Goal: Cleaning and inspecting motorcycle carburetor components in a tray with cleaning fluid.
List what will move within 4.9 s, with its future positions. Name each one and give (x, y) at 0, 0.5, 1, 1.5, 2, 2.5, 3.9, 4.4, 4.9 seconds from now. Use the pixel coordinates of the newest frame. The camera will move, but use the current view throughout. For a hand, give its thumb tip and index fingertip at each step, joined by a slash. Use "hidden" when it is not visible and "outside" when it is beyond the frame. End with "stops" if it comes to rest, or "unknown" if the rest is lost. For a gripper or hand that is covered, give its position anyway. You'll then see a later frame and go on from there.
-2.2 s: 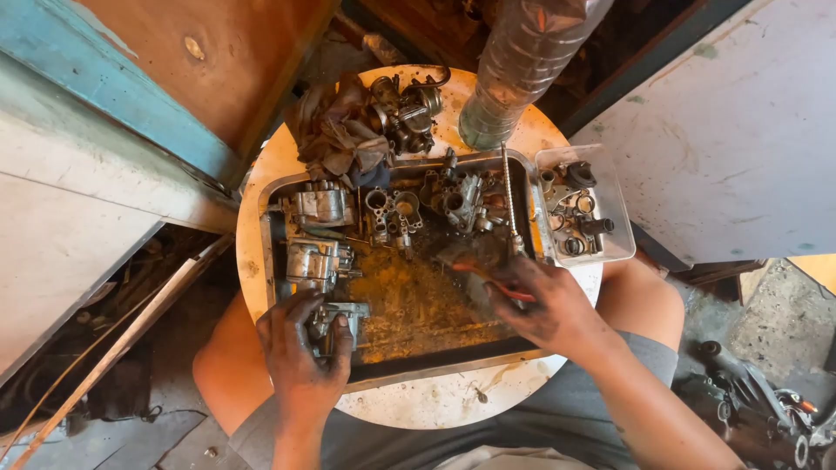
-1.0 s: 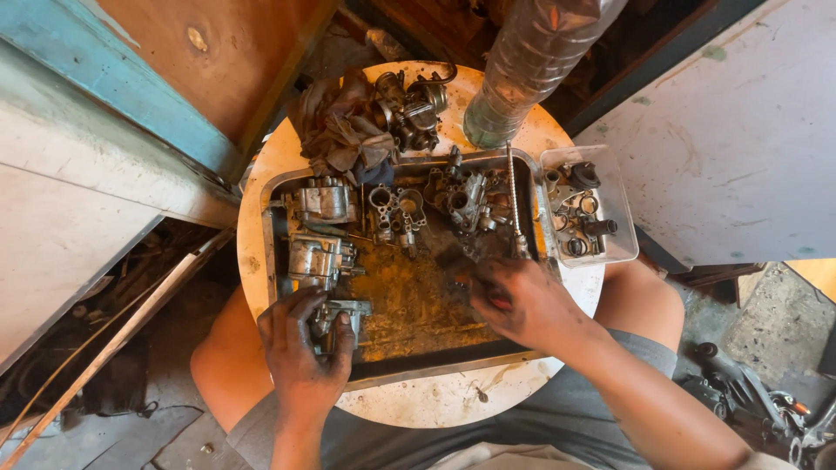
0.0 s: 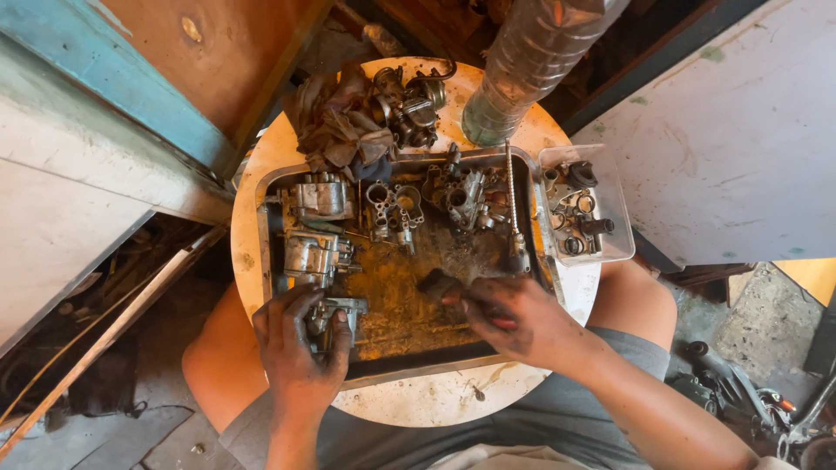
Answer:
paintbrush with orange, red-tipped handle: (462, 298) (390, 294) (469, 290) (448, 283) (473, 282) (522, 261) (467, 324) stops
tiny metal carburetor screw: hidden hidden hidden hidden hidden hidden hidden (492, 319) (456, 342)
left hand: (340, 317)/(318, 292) (332, 325)/(318, 307) (336, 324)/(322, 309) (334, 324)/(323, 306) (334, 326)/(320, 307) (337, 326)/(321, 306) (465, 346)/(463, 334) (445, 339)/(447, 331) (451, 352)/(438, 328)
right hand: (466, 311)/(454, 307) (396, 315)/(392, 310) (468, 307)/(462, 300) (452, 310)/(454, 300) (479, 303)/(472, 290) (539, 274)/(528, 262) (508, 301)/(491, 280) (496, 327)/(501, 318) (463, 339)/(471, 353)

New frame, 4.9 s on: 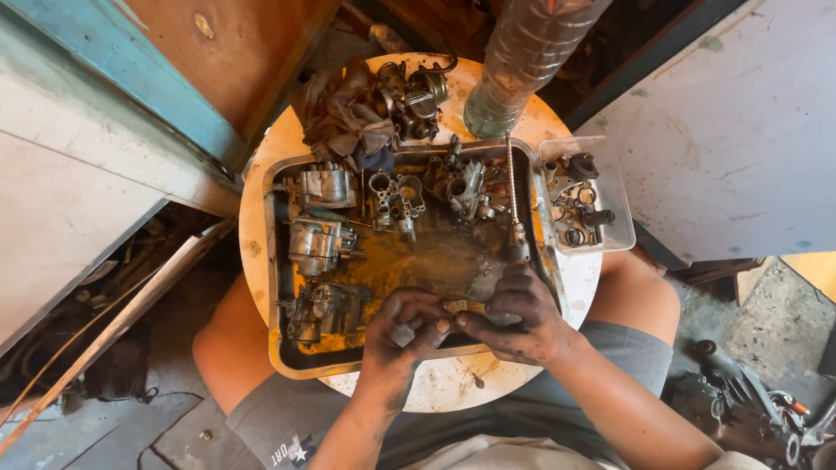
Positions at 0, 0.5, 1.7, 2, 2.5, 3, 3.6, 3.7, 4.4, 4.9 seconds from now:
paintbrush with orange, red-tipped handle: (464, 308) (464, 308) (464, 308) (468, 304) (474, 272) (470, 274) (487, 269) (485, 274) (485, 253) (438, 280)
tiny metal carburetor screw: (452, 317) (444, 308) (431, 282) (428, 283) (424, 285) (419, 290) (424, 284) (424, 286) (428, 275) (426, 288)
left hand: (447, 327)/(436, 305) (436, 312)/(423, 297) (424, 290)/(408, 273) (414, 292)/(402, 271) (420, 282)/(395, 285) (415, 277)/(386, 285) (418, 288)/(394, 273) (422, 288)/(393, 270) (421, 289)/(394, 274) (422, 295)/(403, 284)
right hand: (459, 315)/(466, 326) (470, 293)/(472, 287) (487, 319)/(482, 300) (488, 317)/(484, 290) (502, 287)/(498, 283) (499, 282)/(495, 282) (509, 280)/(513, 272) (505, 286)/(506, 271) (509, 268)/(497, 247) (442, 295)/(434, 270)

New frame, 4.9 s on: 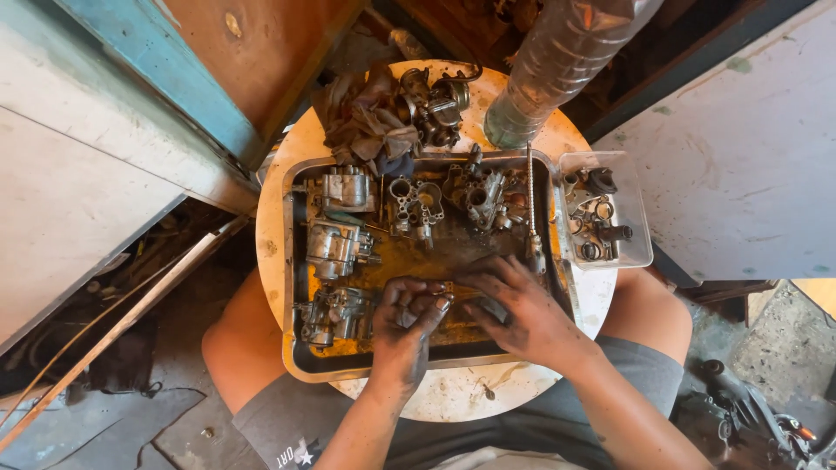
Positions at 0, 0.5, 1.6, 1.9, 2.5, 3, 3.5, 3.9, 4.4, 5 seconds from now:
carburetor body with round bores and side pipe: (479, 195) (479, 195) (497, 243) (497, 277) (510, 284) (498, 283) (487, 270) (489, 213) (470, 192) (473, 191)
small round metal carburetor cap assembly: hidden hidden (528, 203) (528, 203) (528, 203) (528, 203) (528, 203) (523, 208) (518, 212) (514, 216)
left hand: (441, 305)/(422, 293) (441, 314)/(422, 295) (439, 309)/(424, 294) (428, 306)/(423, 290) (422, 308)/(424, 301) (421, 307)/(417, 318) (415, 299)/(418, 293) (414, 299)/(418, 291) (419, 300)/(411, 287) (420, 296)/(413, 279)
right hand: (463, 306)/(457, 281) (465, 307)/(446, 278) (494, 246)/(510, 219) (514, 252)/(494, 258) (534, 257)/(492, 256) (508, 291)/(501, 265) (474, 292)/(482, 262) (464, 230)/(479, 204) (461, 223)/(463, 183) (512, 244)/(509, 199)

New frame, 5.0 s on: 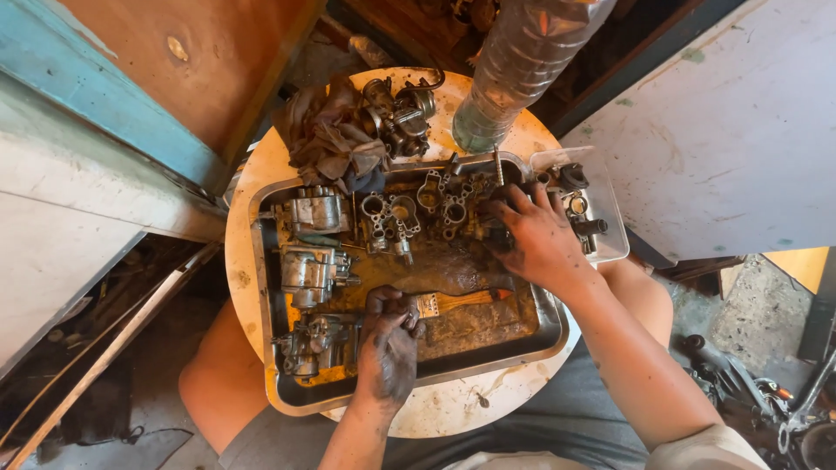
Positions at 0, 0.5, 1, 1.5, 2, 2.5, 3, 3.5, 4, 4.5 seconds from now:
small round metal carburetor cap assembly: (491, 228) (488, 240) (501, 299) (488, 271) (488, 280) (496, 285) (490, 286) stops
left hand: (405, 317)/(396, 299) (399, 318)/(393, 299) (411, 322)/(396, 300) (414, 325)/(415, 303) (422, 325)/(406, 296) (437, 325)/(409, 303) (449, 321)/(433, 300) (461, 313)/(450, 298) (461, 314)/(456, 304) (450, 307)/(455, 304)
right hand: (492, 251)/(485, 206) (496, 268)/(494, 241) (494, 319)/(486, 278) (485, 289)/(489, 270) (480, 298)/(489, 279) (479, 300)/(485, 282) (473, 303)/(483, 287) (469, 307)/(475, 287) (470, 307)/(477, 286) (462, 310)/(471, 289)

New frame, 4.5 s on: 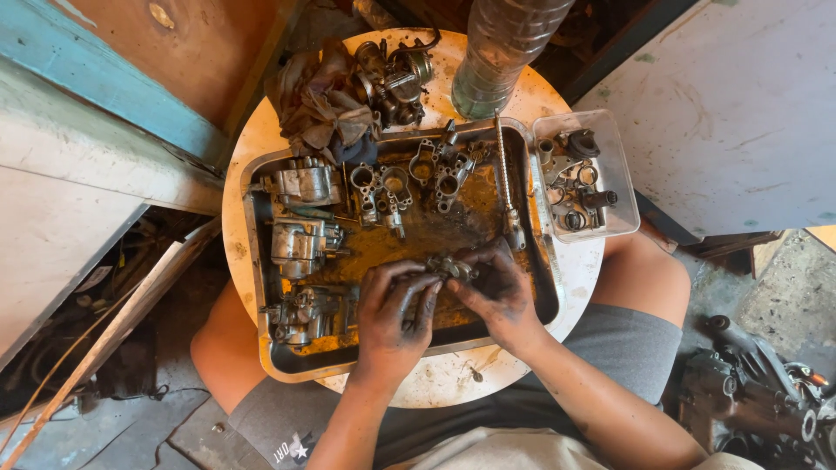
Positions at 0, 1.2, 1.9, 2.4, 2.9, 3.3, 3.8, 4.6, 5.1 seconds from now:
small round metal carburetor cap assembly: (452, 268) (448, 281) (435, 280) (435, 273) (439, 270) (440, 269) (443, 269) (445, 278) (438, 274)
left hand: (430, 284)/(433, 282) (438, 301)/(435, 293) (418, 294)/(405, 253) (432, 289)/(426, 258) (429, 279)/(424, 260) (427, 284)/(425, 261) (434, 285)/(428, 256) (437, 297)/(430, 269) (429, 285)/(424, 256)
right hand: (446, 287)/(456, 266) (447, 299)/(447, 274) (447, 283)/(445, 270) (443, 279)/(436, 262) (437, 287)/(434, 268) (437, 282)/(435, 267) (436, 274)/(429, 259) (436, 288)/(438, 269) (448, 274)/(435, 263)

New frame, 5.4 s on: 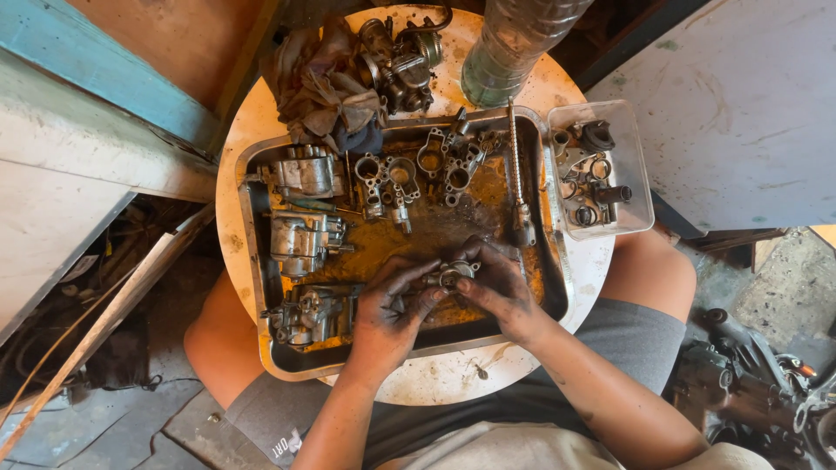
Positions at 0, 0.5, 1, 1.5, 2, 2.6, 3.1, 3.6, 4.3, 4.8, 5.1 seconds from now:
carburetor body with round bores and side pipe: (451, 164) (451, 164) (451, 164) (451, 164) (451, 164) (451, 164) (451, 164) (449, 171) (459, 274) stops
small round metal carburetor cap assembly: (453, 274) (450, 275) (443, 270) (434, 264) (437, 287) (445, 275) (416, 270) (396, 269) (410, 267) (432, 283) (436, 269)
left hand: (440, 287)/(437, 257) (439, 288)/(434, 263) (423, 283)/(423, 259) (426, 284)/(415, 263) (436, 300)/(424, 271) (427, 297)/(425, 270) (415, 289)/(407, 274) (398, 286)/(391, 271) (417, 282)/(395, 265) (409, 305)/(426, 271) (398, 289)/(444, 268)
right hand: (456, 285)/(447, 268) (464, 268)/(449, 260) (470, 268)/(450, 244) (458, 302)/(455, 283) (442, 298)/(445, 256) (452, 286)/(461, 264) (449, 248)/(447, 222) (434, 210)/(462, 157) (443, 309)/(463, 253) (444, 303)/(463, 252) (448, 303)/(464, 247)

